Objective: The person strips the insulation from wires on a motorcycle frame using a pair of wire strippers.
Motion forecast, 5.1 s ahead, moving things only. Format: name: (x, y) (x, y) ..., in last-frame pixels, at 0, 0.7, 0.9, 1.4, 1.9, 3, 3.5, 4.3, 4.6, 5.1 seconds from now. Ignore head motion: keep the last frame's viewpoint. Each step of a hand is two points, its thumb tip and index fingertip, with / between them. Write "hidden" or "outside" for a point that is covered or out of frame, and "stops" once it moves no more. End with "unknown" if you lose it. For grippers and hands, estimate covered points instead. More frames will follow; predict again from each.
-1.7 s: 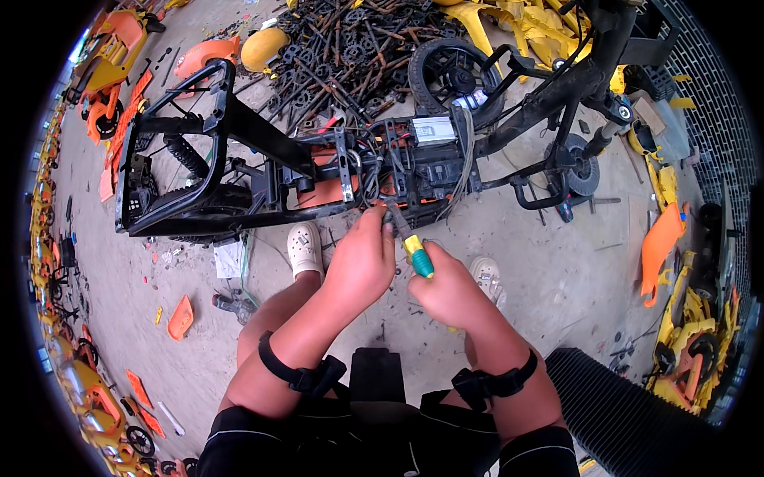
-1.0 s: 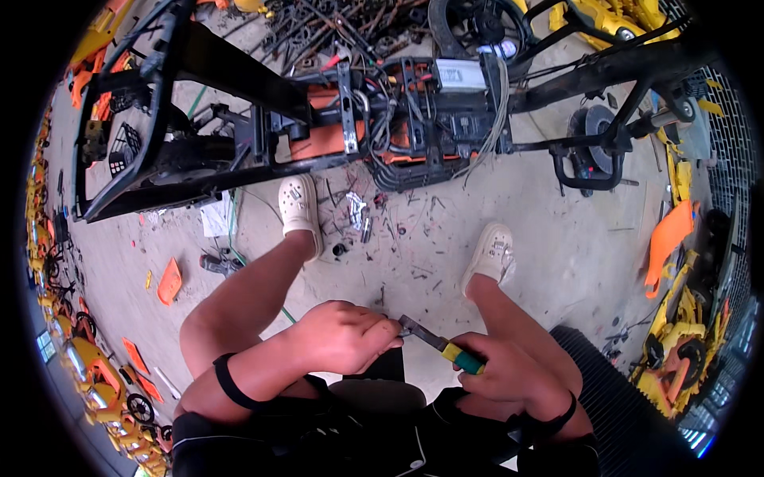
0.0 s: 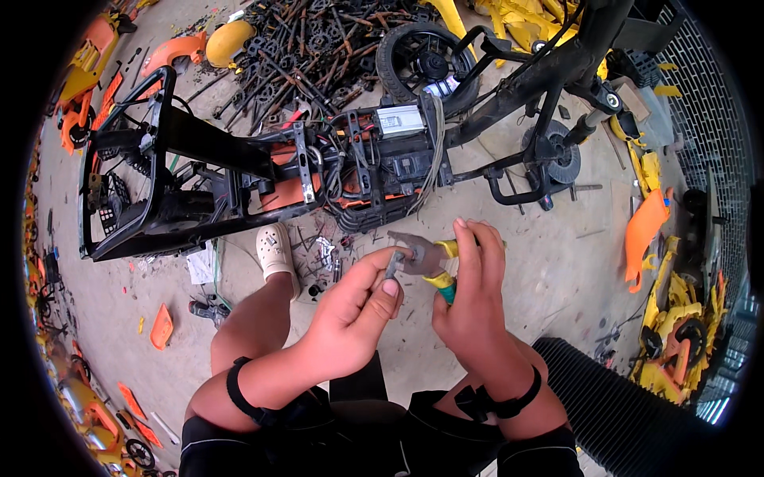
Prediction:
green and yellow pliers: (442, 265) (437, 264) (432, 267) (424, 270) (423, 267) (425, 238) (397, 237) (403, 247) stops
short gray wire with teal tip: (393, 266) (395, 261) (387, 268) (371, 267) (377, 262) (369, 213) (369, 203) (383, 212) stops
left hand: (394, 285)/(407, 256) (393, 284)/(393, 251) (387, 288)/(386, 258) (372, 289)/(371, 257) (376, 282)/(375, 247) (366, 226)/(375, 203) (362, 217)/(362, 202) (380, 230)/(374, 212) stops
right hand: (453, 288)/(461, 223) (453, 284)/(452, 222) (449, 283)/(445, 230) (444, 280)/(442, 241) (425, 284)/(432, 252) (406, 284)/(401, 229) (386, 275)/(378, 238) stops

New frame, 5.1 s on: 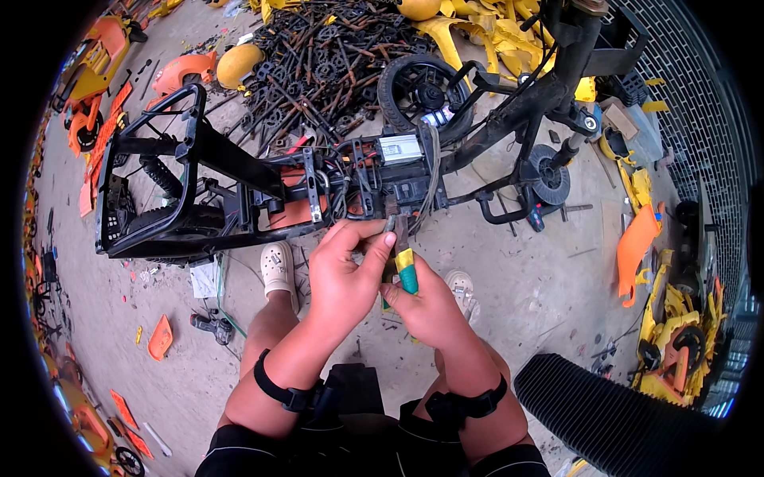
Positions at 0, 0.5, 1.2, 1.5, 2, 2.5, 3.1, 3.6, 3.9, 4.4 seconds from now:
green and yellow pliers: (403, 259) (392, 261) (388, 263) (382, 269) (382, 267) (381, 268) stops
short gray wire with teal tip: (390, 225) (376, 225) (370, 226) (358, 227) (367, 228) (369, 232) (365, 235) (361, 238) (359, 235) (363, 226)
left hand: (387, 239)/(380, 230) (372, 238)/(368, 231) (362, 238)/(362, 231) (348, 235)/(347, 229) (361, 239)/(357, 234) (364, 242)/(360, 237) (361, 248)/(354, 242) (357, 249)/(348, 250) (355, 249)/(348, 252) (358, 240)/(354, 232)
right hand: (385, 286)/(386, 254) (372, 290)/(376, 251) (364, 278)/(375, 255) (361, 285)/(367, 275) (366, 292)/(364, 269) (373, 300)/(365, 273) (372, 303)/(366, 273) (369, 303)/(365, 269) (363, 297)/(363, 264) (357, 285)/(367, 250)

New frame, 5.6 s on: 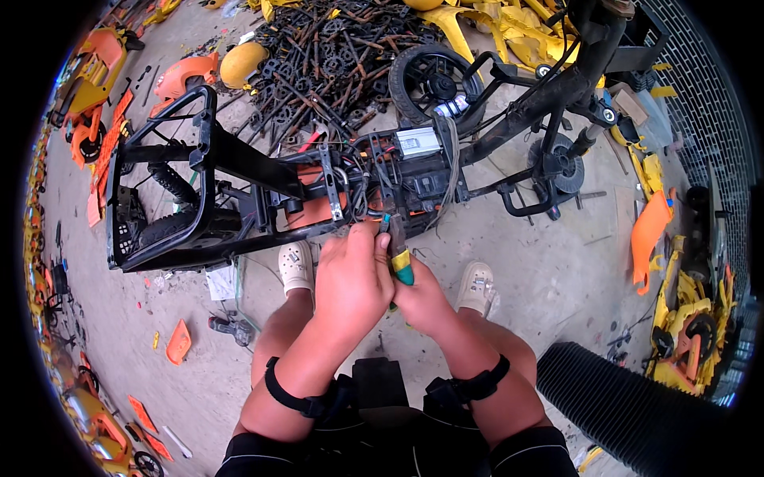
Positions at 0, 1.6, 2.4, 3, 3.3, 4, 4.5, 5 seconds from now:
green and yellow pliers: (401, 260) (424, 263) (474, 244) (481, 250) (472, 245) (422, 265) (417, 267) (410, 267)
short gray wire with teal tip: (384, 225) (381, 237) (419, 259) (422, 272) (424, 266) (400, 240) stops
left hand: (387, 242)/(379, 237) (377, 246)/(386, 248) (410, 264)/(422, 271) (409, 269)/(424, 287) (417, 270)/(422, 271) (403, 251)/(393, 240) (406, 256)/(391, 243) (402, 251)/(392, 246)
right hand: (377, 270)/(376, 263) (408, 282)/(401, 265) (432, 258)/(436, 229) (437, 271)/(440, 244) (436, 262)/(438, 241) (407, 294)/(405, 266) (398, 298)/(401, 266) (391, 298)/(390, 276)

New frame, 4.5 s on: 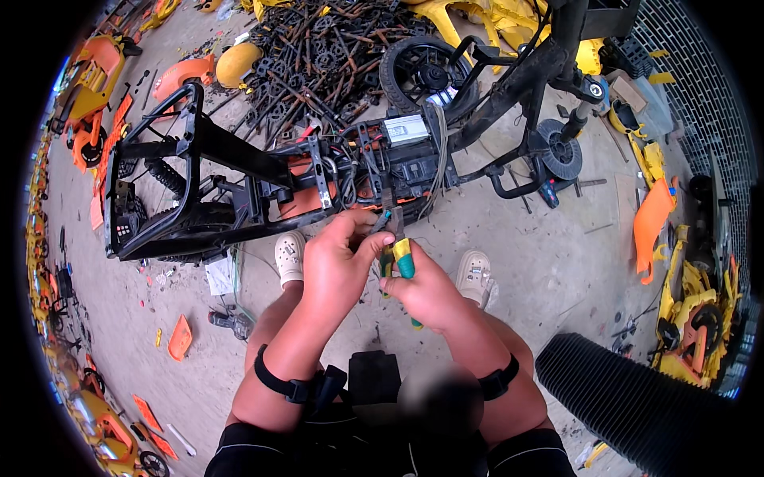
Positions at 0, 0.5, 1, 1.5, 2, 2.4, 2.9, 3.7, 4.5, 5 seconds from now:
green and yellow pliers: (400, 249) (392, 249) (391, 249) (394, 252) (407, 270) (399, 267) (388, 250) (442, 209) (387, 242) (396, 247)
short gray wire with teal tip: (381, 222) (378, 220) (380, 219) (368, 220) (364, 249) (363, 246) (367, 231) (344, 215) (367, 199) (372, 213)
left hand: (386, 237)/(371, 224) (381, 231)/(371, 227) (378, 230)/(371, 222) (364, 227)/(372, 230) (358, 246)/(372, 256) (352, 247)/(368, 267) (361, 234)/(370, 249) (342, 222)/(353, 229) (371, 206)/(368, 205) (372, 225)/(368, 214)
right hand: (381, 280)/(384, 249) (374, 280)/(373, 259) (370, 283)/(366, 259) (379, 274)/(384, 260) (395, 295)/(395, 274) (388, 288)/(391, 267) (378, 272)/(386, 253) (423, 223)/(423, 205) (376, 281)/(368, 252) (393, 277)/(387, 249)

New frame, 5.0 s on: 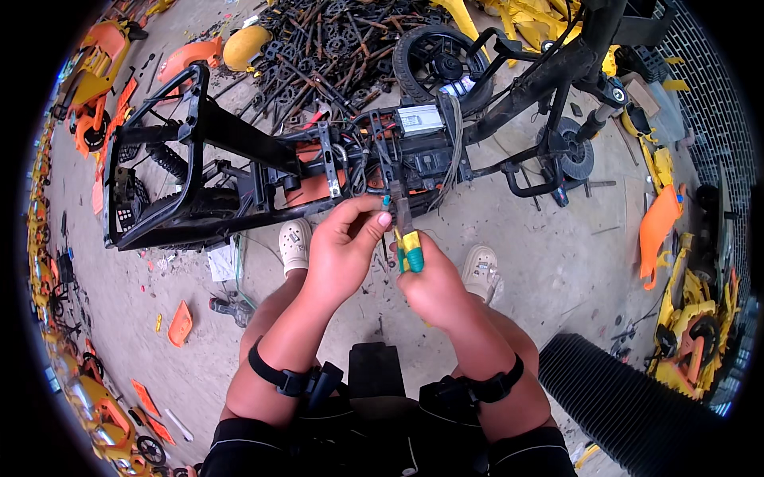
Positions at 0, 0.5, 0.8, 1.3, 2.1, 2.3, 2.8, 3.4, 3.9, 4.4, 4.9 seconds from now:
green and yellow pliers: (408, 242) (410, 248) (410, 249) (409, 246) (404, 235) (404, 235) (399, 229) (398, 233) stops
short gray wire with teal tip: (386, 206) (393, 215) (395, 217) (394, 211) (386, 197) (383, 196) (380, 191) (380, 198) stops
left hand: (386, 219)/(382, 207) (394, 229)/(388, 213) (393, 233)/(390, 220) (392, 229)/(388, 216) (386, 217)/(380, 201) (385, 215)/(380, 198) (379, 204)/(375, 195) (381, 212)/(377, 205) (385, 221)/(381, 209) stops
right hand: (404, 273)/(399, 244) (406, 276)/(409, 228) (403, 277)/(405, 231) (392, 272)/(396, 233) (386, 246)/(391, 231) (387, 245)/(391, 230) (380, 265)/(379, 236) (399, 278)/(390, 232) (401, 280)/(393, 230) (382, 278)/(389, 232) (375, 265)/(382, 246)

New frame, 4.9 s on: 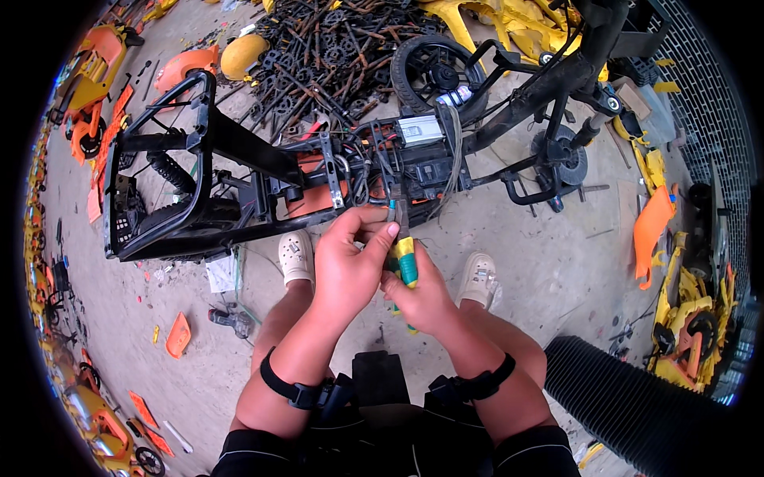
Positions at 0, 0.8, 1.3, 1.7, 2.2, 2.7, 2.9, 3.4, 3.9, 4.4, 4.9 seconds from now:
green and yellow pliers: (403, 247) (401, 256) (405, 260) (480, 223) (418, 254) (410, 254) (413, 253) (412, 257) (413, 265) (414, 266) (422, 263)
short gray wire with teal tip: (392, 212) (373, 218) (382, 221) (376, 225) (396, 220) (397, 218) (402, 219) (401, 220) (399, 229) (399, 226) (408, 223)
left hand: (392, 228)/(386, 218) (366, 235)/(370, 213) (375, 229)/(384, 230) (372, 235)/(383, 235) (389, 229)/(393, 226) (397, 231)/(394, 224) (401, 233)/(395, 222) (400, 234)/(392, 222) (399, 241)/(391, 231) (399, 241)/(389, 230) (407, 240)/(398, 226)
right hand: (382, 274)/(389, 256) (394, 282)/(391, 269) (396, 292)/(388, 276) (457, 242)/(452, 223) (410, 289)/(398, 262) (400, 295)/(396, 255) (402, 292)/(401, 251) (401, 293)/(405, 247) (408, 299)/(408, 247) (411, 298)/(410, 241) (405, 291)/(410, 239)

